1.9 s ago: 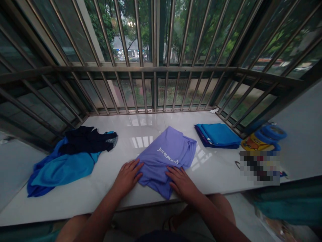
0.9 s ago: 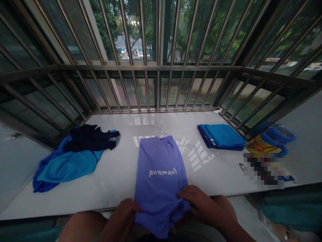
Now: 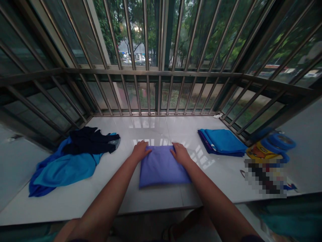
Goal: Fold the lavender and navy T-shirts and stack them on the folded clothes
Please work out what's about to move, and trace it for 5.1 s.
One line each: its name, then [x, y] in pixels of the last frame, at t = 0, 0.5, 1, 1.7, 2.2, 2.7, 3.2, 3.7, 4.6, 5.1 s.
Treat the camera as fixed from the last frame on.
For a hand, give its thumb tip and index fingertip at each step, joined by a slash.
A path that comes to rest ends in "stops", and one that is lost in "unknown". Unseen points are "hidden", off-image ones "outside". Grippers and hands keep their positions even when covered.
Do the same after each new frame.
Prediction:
lavender T-shirt: [163, 166] [162, 167] [164, 182] [164, 182] [160, 179] [163, 181] [164, 176] stops
left hand: [150, 150]/[149, 145] [148, 148]/[148, 148] [147, 163]/[145, 166] [152, 174]/[154, 173] [152, 215]/[156, 193] [152, 170]/[154, 168] [156, 185]/[155, 173] [148, 202]/[154, 191] [151, 164]/[141, 157] [144, 195]/[143, 176]
right hand: [171, 150]/[172, 143] [171, 151]/[170, 151] [174, 160]/[174, 162] [160, 168]/[155, 155] [166, 193]/[161, 190] [166, 193]/[162, 192] [170, 195]/[158, 190] [166, 198]/[162, 191] [177, 155]/[176, 151] [175, 151]/[173, 147]

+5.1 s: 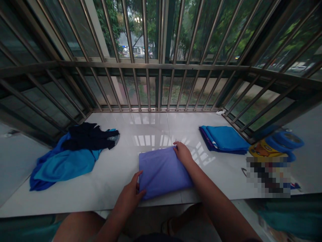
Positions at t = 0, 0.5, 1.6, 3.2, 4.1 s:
lavender T-shirt: [164, 172] [163, 171] [166, 179] [227, 139] [228, 140]
left hand: [143, 191]/[142, 172] [147, 186]/[153, 185] [150, 207]/[160, 204] [154, 187]/[157, 175] [144, 182]/[147, 174]
right hand: [175, 148]/[173, 144] [170, 155]/[170, 153] [182, 202]/[170, 192] [245, 127]/[250, 129] [203, 139]/[204, 134]

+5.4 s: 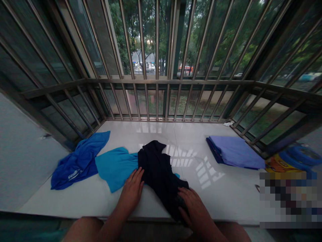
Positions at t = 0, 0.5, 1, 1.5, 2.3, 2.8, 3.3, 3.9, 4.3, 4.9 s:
navy T-shirt: [160, 175] [163, 177] [168, 180] [160, 178] [147, 218] [155, 209] [165, 200] [177, 185] [170, 185] [170, 189]
turquoise T-shirt: [117, 167] [105, 156] [104, 158] stops
left hand: [142, 182]/[145, 171] [110, 165]/[109, 160] [157, 193]/[170, 178] [178, 214]/[173, 196] [87, 220]/[101, 204] unknown
right hand: [183, 204]/[178, 194] [197, 197]/[190, 190] [197, 193]/[197, 187] [177, 211]/[169, 200] [195, 200]/[194, 201] unknown

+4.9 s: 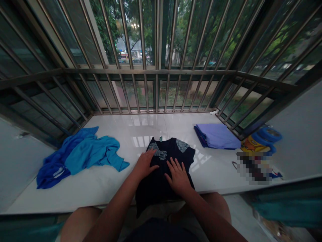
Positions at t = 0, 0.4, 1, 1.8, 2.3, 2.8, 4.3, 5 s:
navy T-shirt: [162, 173] [166, 173] [164, 173] [162, 172] [161, 167] [161, 171] [161, 162] [162, 168]
left hand: [155, 163]/[155, 151] [151, 165]/[152, 157] [143, 166]/[146, 160] [149, 147]/[146, 146] [147, 133]/[147, 132] [138, 166]/[143, 160] [133, 150]/[137, 147] [138, 186]/[137, 179]
right hand: [167, 174]/[167, 162] [186, 151]/[194, 149] [183, 144]/[187, 143] [172, 147]/[173, 146] [173, 133]/[172, 131] [187, 166]/[178, 161] [186, 147]/[182, 144] [186, 171]/[189, 170]

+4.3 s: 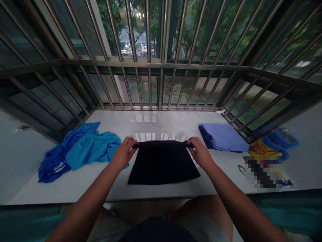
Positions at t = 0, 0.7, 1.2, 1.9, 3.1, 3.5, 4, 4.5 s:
navy T-shirt: [163, 162] [164, 168] [160, 167] [163, 186] [222, 134] stops
turquoise T-shirt: [94, 149] [94, 149] [94, 149] [94, 149] [94, 149] [94, 150] [132, 167] [135, 169]
left hand: [135, 148]/[138, 145] [138, 186]/[138, 178] [145, 195]/[149, 191] [148, 204]/[156, 187] [149, 192]/[152, 181] [120, 163]/[118, 159] [169, 218]/[175, 201] [127, 198]/[130, 197]
right hand: [190, 148]/[186, 145] [189, 172]/[192, 172] [154, 182]/[150, 178] [177, 200]/[173, 200] [210, 144]/[215, 147] [195, 176]/[200, 179] [180, 183]/[181, 186] [179, 199]/[173, 191]

